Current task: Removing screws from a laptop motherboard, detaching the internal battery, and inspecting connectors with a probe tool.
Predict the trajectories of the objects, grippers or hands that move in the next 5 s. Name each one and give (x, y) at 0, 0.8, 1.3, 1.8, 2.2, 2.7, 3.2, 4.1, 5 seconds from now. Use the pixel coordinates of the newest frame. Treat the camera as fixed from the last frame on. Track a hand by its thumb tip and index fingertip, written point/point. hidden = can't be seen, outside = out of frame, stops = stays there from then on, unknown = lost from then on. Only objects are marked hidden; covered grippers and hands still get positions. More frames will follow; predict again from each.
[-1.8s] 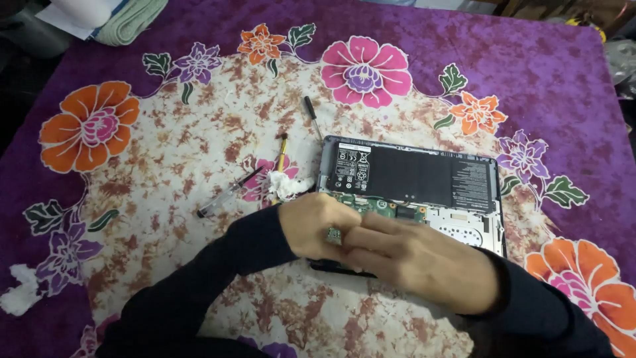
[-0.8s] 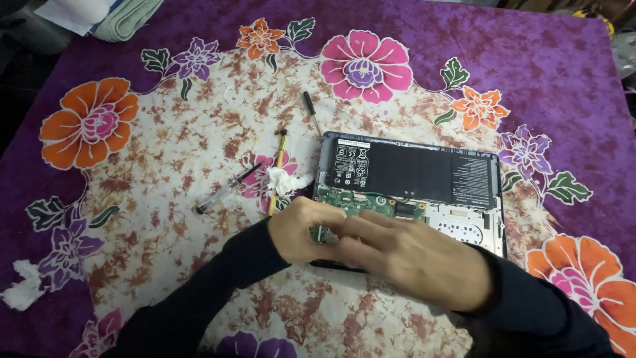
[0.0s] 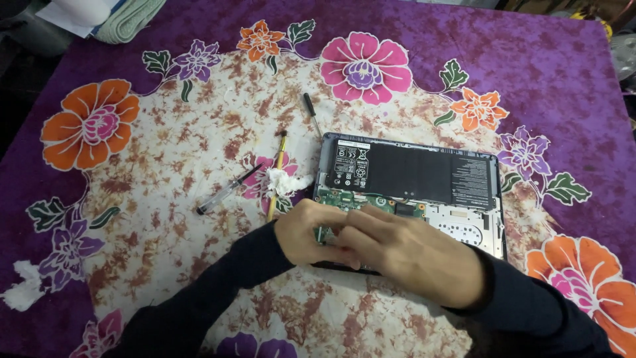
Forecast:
red-handled screwdriver: hidden hidden hidden hidden (388, 221) (419, 216) (417, 219) (394, 218) (349, 196)
left hand: (360, 264)/(362, 244) (356, 259)/(355, 238) (360, 255)/(362, 237) (359, 245)/(362, 230) (373, 233)/(376, 209) (379, 233)/(377, 221) (390, 230)/(393, 196) (374, 221)/(384, 178) (342, 189)/(350, 161)
right hand: (351, 246)/(351, 252) (341, 256)/(353, 250) (360, 250)/(361, 252) (367, 248)/(349, 248) (383, 228)/(391, 221) (430, 218)/(439, 209) (417, 225)/(423, 216) (390, 224)/(396, 215) (349, 196)/(362, 198)

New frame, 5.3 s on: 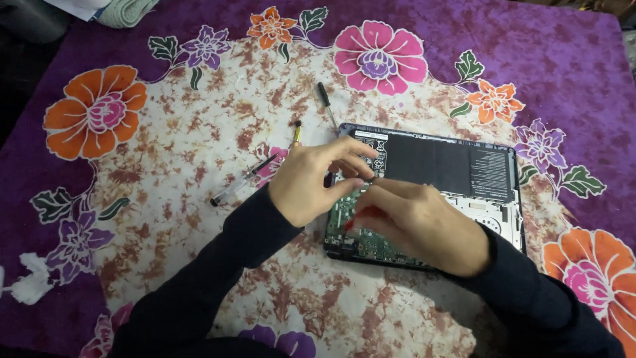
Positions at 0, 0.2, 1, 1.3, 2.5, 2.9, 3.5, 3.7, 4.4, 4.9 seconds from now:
red-handled screwdriver: (358, 220) (353, 226) (349, 225) hidden hidden hidden hidden hidden (342, 233) hidden
left hand: (365, 184)/(375, 157) (361, 191)/(376, 171) (361, 193)/(374, 182) (332, 237)/(349, 223) (335, 231)/(338, 216) (323, 218)/(322, 221) (320, 228)/(322, 224) (317, 221)/(310, 226) (334, 237)/(328, 236) (340, 242)/(320, 227)
right hand: (354, 224)/(361, 218) (349, 229)/(354, 222) (346, 229)/(352, 222) (347, 233)/(334, 230) (345, 217)/(343, 211) (334, 224)/(337, 225) (336, 225)/(336, 227) (329, 231)/(328, 227) (337, 241)/(337, 237) (343, 234)/(340, 217)

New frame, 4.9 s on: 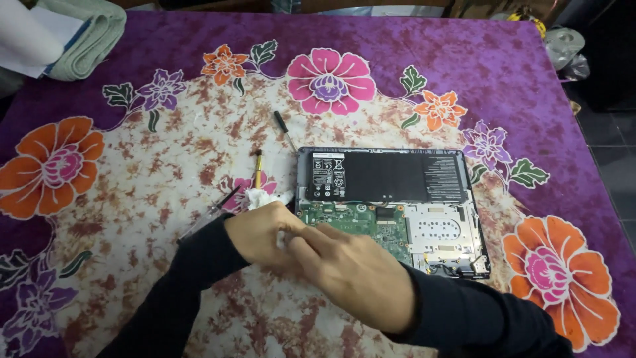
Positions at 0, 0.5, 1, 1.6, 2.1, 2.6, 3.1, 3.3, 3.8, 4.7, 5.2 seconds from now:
red-handled screwdriver: hidden hidden hidden (391, 209) (423, 209) (427, 205) (441, 192) (440, 183) (434, 139) (437, 118) (424, 124)
left hand: (307, 267)/(285, 255) (312, 277)/(320, 261) (318, 270)/(319, 245) (349, 230)/(346, 219) (394, 208)/(384, 190) (406, 208)/(406, 180) (396, 188)/(396, 170) (351, 170)/(359, 162) (335, 141)/(339, 130) (341, 214)/(351, 185) (341, 214)/(346, 173)
right hand: (303, 261)/(297, 246) (317, 262)/(310, 257) (326, 255)/(311, 261) (405, 205)/(408, 200) (438, 206)/(441, 199) (439, 205)/(445, 197) (456, 188)/(465, 185) (456, 178)/(467, 178) (452, 131)/(460, 140) (458, 111)/(463, 117) (437, 126)/(451, 130)

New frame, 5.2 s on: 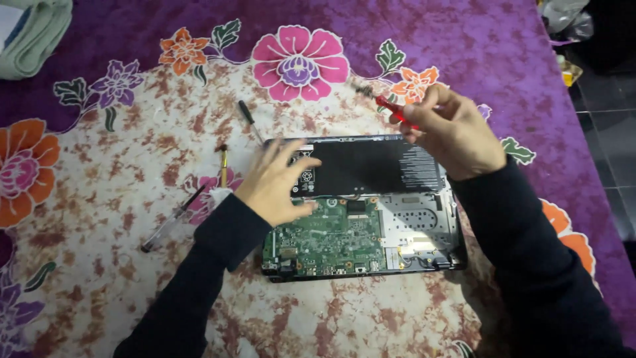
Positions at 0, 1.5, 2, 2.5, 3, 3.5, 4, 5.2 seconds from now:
red-handled screwdriver: (392, 107) (439, 118) (423, 141) (407, 148) (404, 142) (400, 143) (406, 137) (477, 50)
black laptop battery: (364, 167) (364, 167) (364, 167) (351, 156) (349, 157) (349, 157) (349, 155) (358, 88)
left hand: (314, 206)/(318, 163) (302, 166)/(265, 137) (290, 192)/(275, 135) (295, 188)/(295, 141) (295, 190)/(296, 144) (297, 189)/(298, 139) (301, 185)/(299, 137) (282, 100)/(267, 79)
right hand: (405, 109)/(421, 113) (446, 140)/(443, 127) (424, 154)/(426, 139) (395, 189)/(405, 145) (395, 189)/(402, 138) (400, 187)/(400, 142) (397, 183)/(402, 137) (437, 73)/(466, 68)

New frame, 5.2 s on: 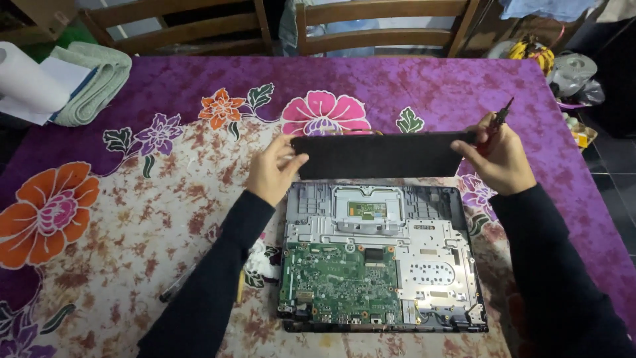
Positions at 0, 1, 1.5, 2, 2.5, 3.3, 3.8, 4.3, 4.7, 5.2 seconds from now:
red-handled screwdriver: (494, 127) (453, 143) (426, 171) (389, 211) (364, 219) (355, 216) (362, 211) (358, 205) (358, 207) (355, 212)
black laptop battery: (382, 155) (368, 163) stops
left hand: (308, 159)/(295, 139) (314, 166)/(300, 142) (352, 213)/(352, 177) (350, 229)/(357, 196) (349, 212)/(342, 209) (350, 212)/(343, 209) (358, 222)/(366, 209) (361, 220)/(364, 204) (367, 222)/(355, 209) (365, 221)/(356, 212)
right hand: (456, 144)/(483, 142) (421, 157)/(438, 142) (414, 186)/(411, 177) (389, 218)/(386, 206) (366, 221)/(364, 216) (357, 218)/(356, 213) (363, 212)/(362, 209) (351, 205)/(356, 208) (352, 205)/(358, 208) (351, 210)/(359, 214)

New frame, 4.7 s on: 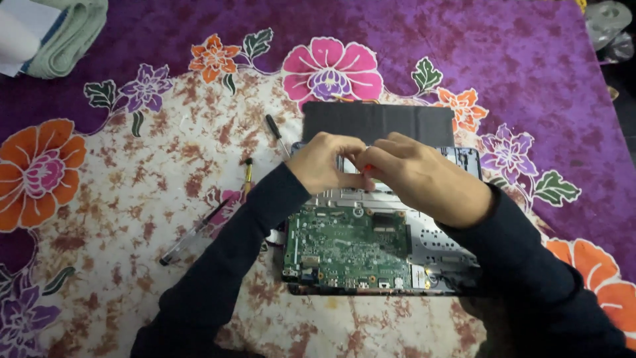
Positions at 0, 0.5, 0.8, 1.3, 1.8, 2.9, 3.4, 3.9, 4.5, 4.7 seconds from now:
red-handled screwdriver: (369, 169) (366, 175) (366, 171) (366, 171) (366, 171) (350, 179) (359, 185) (377, 168) (367, 180) (364, 177)
opened laptop with green motherboard: (387, 215) (387, 215) (387, 215) (387, 215) (387, 215) (356, 216) (366, 216) (394, 212) (385, 218) (385, 217)
left hand: (378, 186)/(365, 172) (375, 185)/(366, 175) (374, 184)/(360, 173) (370, 179)/(368, 176) (371, 183)/(363, 172) (320, 191)/(289, 151) (313, 189)/(289, 157) (319, 188)/(318, 151) (302, 187)/(316, 154) (301, 184)/(315, 153)
right hand: (363, 168)/(369, 171) (362, 172)/(371, 177) (364, 171)/(367, 176) (365, 170)/(368, 173) (364, 172)/(367, 174) (361, 173)/(362, 176) (362, 184)/(360, 183) (373, 169)/(371, 165) (363, 175)/(362, 174) (360, 181)/(358, 179)

